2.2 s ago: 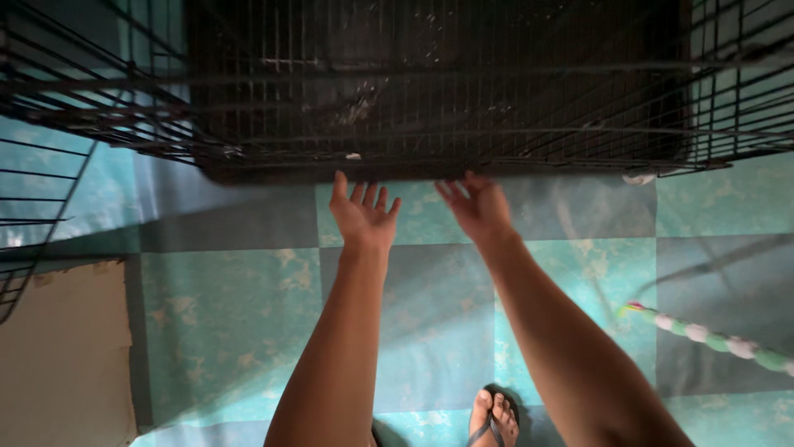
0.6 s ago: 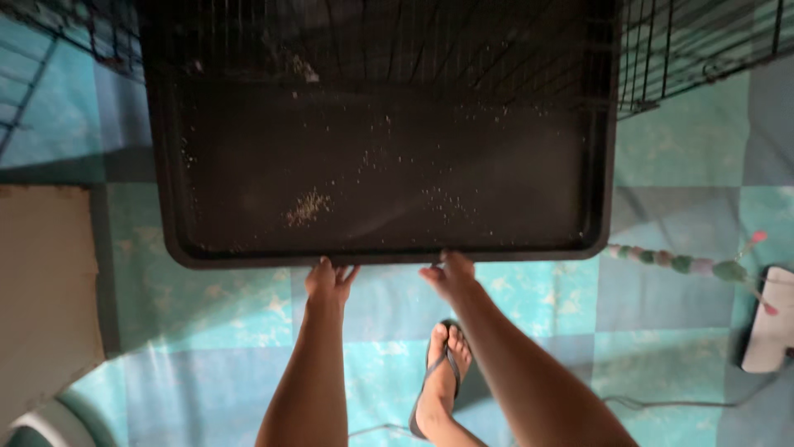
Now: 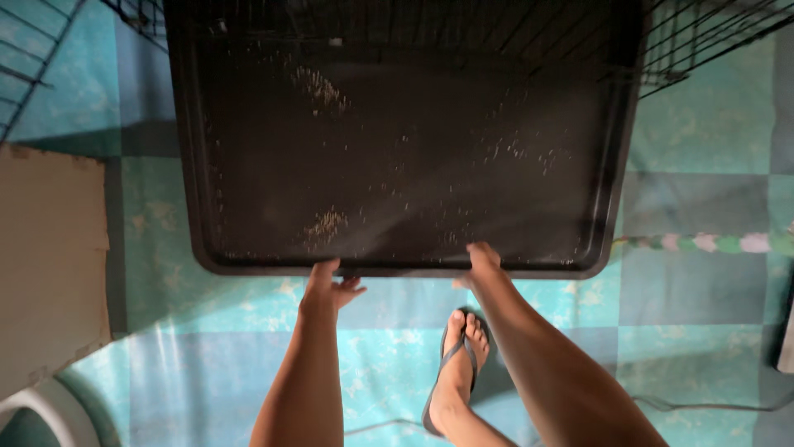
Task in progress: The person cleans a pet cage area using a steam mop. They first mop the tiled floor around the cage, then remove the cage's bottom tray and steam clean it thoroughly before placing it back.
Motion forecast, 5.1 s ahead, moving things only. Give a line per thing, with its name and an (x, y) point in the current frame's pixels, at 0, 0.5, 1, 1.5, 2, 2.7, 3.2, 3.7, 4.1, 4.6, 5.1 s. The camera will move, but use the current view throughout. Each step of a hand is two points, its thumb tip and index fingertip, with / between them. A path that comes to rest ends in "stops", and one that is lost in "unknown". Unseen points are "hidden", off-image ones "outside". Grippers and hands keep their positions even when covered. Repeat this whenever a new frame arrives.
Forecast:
black plastic cage tray: (403, 124) (364, 141) stops
white stick steam mop: (788, 338) (788, 338) (788, 338) (788, 338) (788, 338) (788, 338) (788, 338) outside outside outside outside
left hand: (337, 260)/(341, 265) (364, 252)/(363, 245) (378, 234)/(377, 260) (447, 184)/(452, 197) outside outside outside outside outside outside outside
right hand: (472, 247)/(472, 243) (474, 273)/(472, 260) (570, 291)/(584, 262) (725, 278)/(732, 239) outside outside outside outside outside outside outside

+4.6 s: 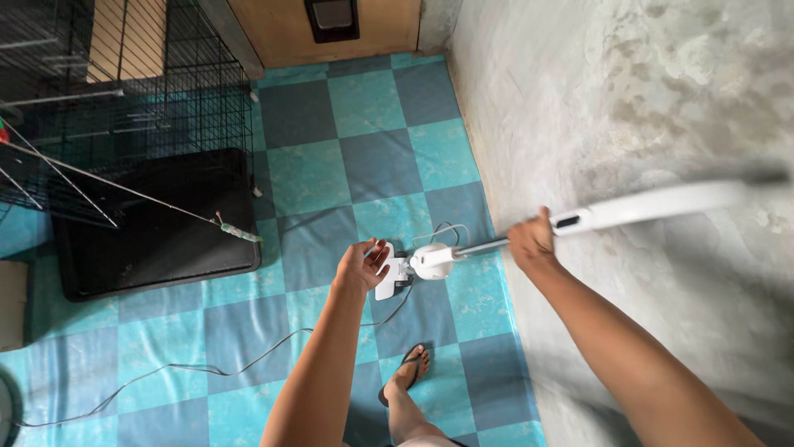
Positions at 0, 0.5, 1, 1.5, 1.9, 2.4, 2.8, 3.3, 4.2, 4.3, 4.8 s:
white stick steam mop: (499, 243) (470, 234) (373, 227) (261, 240) (232, 249) (259, 251) (249, 269) (233, 275) (194, 316) (189, 315) (160, 285)
left hand: (374, 243)/(376, 242) (350, 249)/(351, 249) (280, 302)/(282, 296) (172, 345)/(175, 334) (164, 340)/(165, 332) (187, 326)/(191, 320) (182, 327)/(187, 330) (164, 331)/(162, 331) (197, 313)/(187, 304) (192, 307)/(186, 300) (165, 280)/(141, 272)
right hand: (518, 237)/(523, 245) (481, 226)/(487, 236) (351, 242)/(372, 228) (208, 265)/(231, 254) (167, 270)/(185, 256) (158, 284)/(169, 276) (136, 300)/(144, 290) (126, 311)/(137, 306) (147, 355)/(145, 335) (157, 345)/(149, 333) (161, 321)/(144, 302)

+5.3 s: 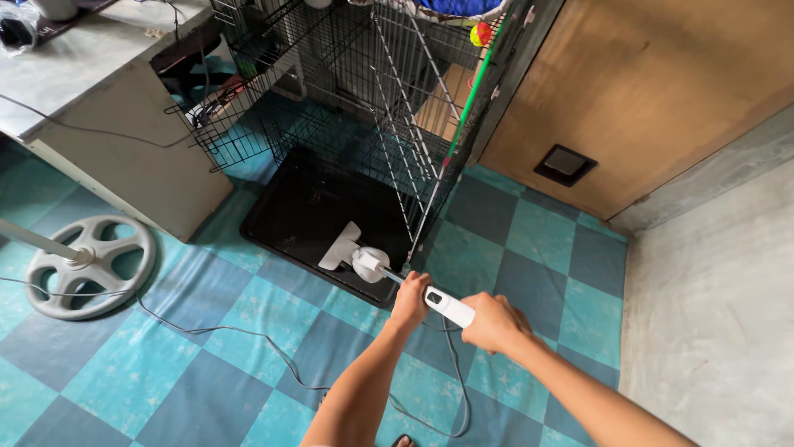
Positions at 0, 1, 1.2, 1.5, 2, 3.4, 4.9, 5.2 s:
white stick steam mop: (402, 282) (367, 268) (363, 272) (337, 251) (335, 246) (317, 227) (326, 253) (351, 265)
left hand: (431, 295)/(430, 286) (411, 304)/(405, 280) (408, 304)/(405, 276) (373, 285)/(366, 249) (375, 274)/(374, 259) (359, 244)/(354, 227) (375, 268)/(367, 252) (403, 279)/(394, 262)
right hand: (474, 334)/(460, 309) (414, 317)/(410, 302) (408, 314)/(405, 301) (369, 294)/(371, 284) (365, 290)/(366, 279) (353, 251)/(354, 241) (372, 281)/(366, 267) (405, 289)/(397, 279)

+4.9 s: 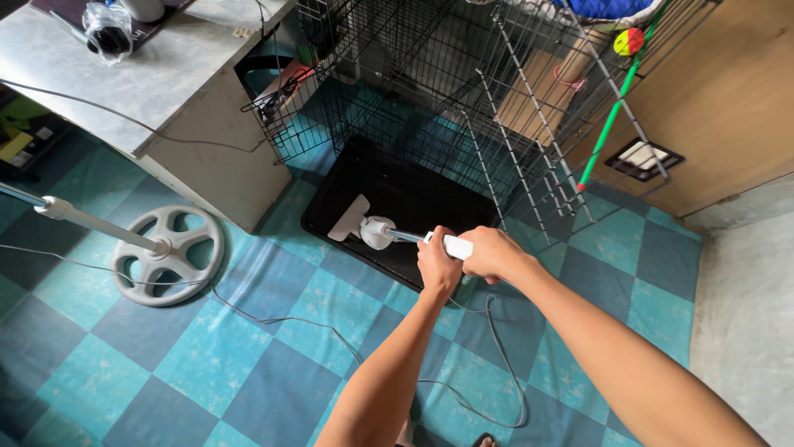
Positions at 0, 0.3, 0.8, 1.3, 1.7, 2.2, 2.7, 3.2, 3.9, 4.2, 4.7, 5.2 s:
white stick steam mop: (413, 238) (441, 251) (483, 260) (457, 249) (404, 226) (386, 212) (393, 220) (452, 249) (509, 277) (502, 275) (520, 279) (473, 262)
left hand: (460, 252)/(451, 236) (489, 264)/(480, 246) (522, 269)/(512, 253) (489, 268)/(484, 250) (439, 242)/(433, 226) (433, 232)/(419, 214) (439, 228)/(424, 214) (499, 263)/(482, 245) (545, 285)/(532, 267) (539, 291)/(529, 272) (556, 288)/(545, 269) (505, 285)/(497, 264)
right hand: (471, 270)/(460, 254) (508, 279)/(494, 267) (543, 286)/(535, 274) (504, 283)/(496, 273) (449, 258)/(438, 240) (435, 248)/(416, 224) (447, 247)/(425, 229) (516, 283)/(497, 269) (576, 310)/(544, 284) (572, 315)/(542, 293) (592, 313)/(561, 289) (522, 310)/(504, 286)

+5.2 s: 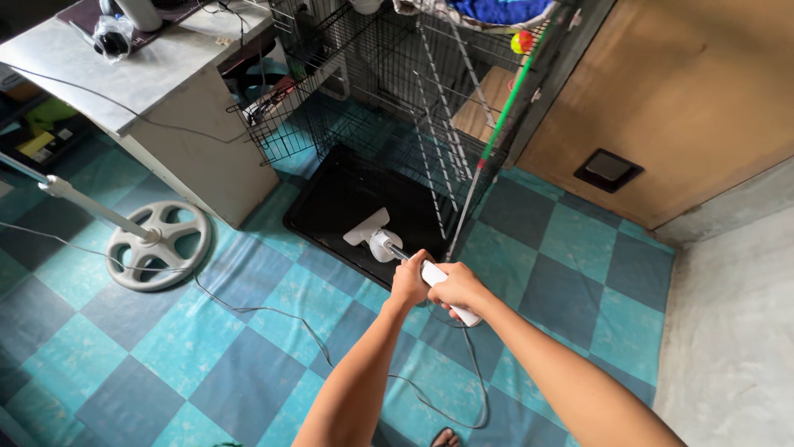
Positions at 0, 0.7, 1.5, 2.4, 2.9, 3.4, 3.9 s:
white stick steam mop: (402, 256) (337, 210) (322, 184) (336, 209) (384, 247) (422, 268) (415, 271)
left hand: (437, 281)/(431, 261) (372, 239)/(369, 224) (362, 206)/(355, 190) (383, 231)/(376, 210) (432, 269)/(424, 244) (464, 283)/(458, 260) (454, 285)/(442, 266)
right hand: (435, 299)/(425, 278) (360, 251)/(354, 228) (350, 213)/(344, 195) (372, 236)/(364, 226) (425, 276)/(421, 266) (459, 297)/(460, 291) (459, 301)/(447, 287)

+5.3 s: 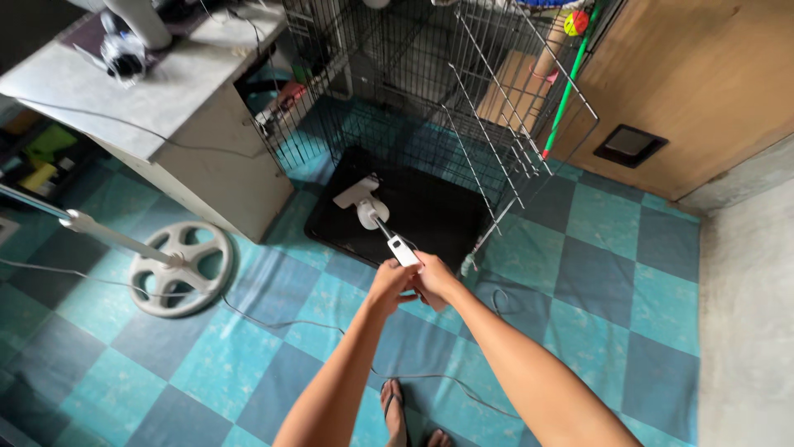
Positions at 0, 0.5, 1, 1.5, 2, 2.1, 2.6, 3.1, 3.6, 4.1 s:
white stick steam mop: (386, 232) (372, 233) (319, 214) (319, 209) (345, 246) (361, 252) (398, 253) (409, 243) (421, 252) (370, 254)
left hand: (417, 264)/(415, 267) (396, 264)/(395, 262) (331, 241)/(332, 244) (333, 244)/(337, 242) (371, 276)/(367, 280) (378, 282)/(376, 287) (412, 296)/(410, 295) (411, 288)/(417, 286) (453, 290)/(446, 299) (421, 278)/(424, 290)
right hand: (410, 274)/(400, 265) (382, 269)/(380, 266) (313, 248)/(310, 244) (304, 253)/(316, 249) (341, 278)/(346, 279) (351, 285)/(357, 284) (385, 299)/(391, 296) (384, 292)/(391, 292) (418, 299)/(413, 300) (389, 307)/(383, 303)

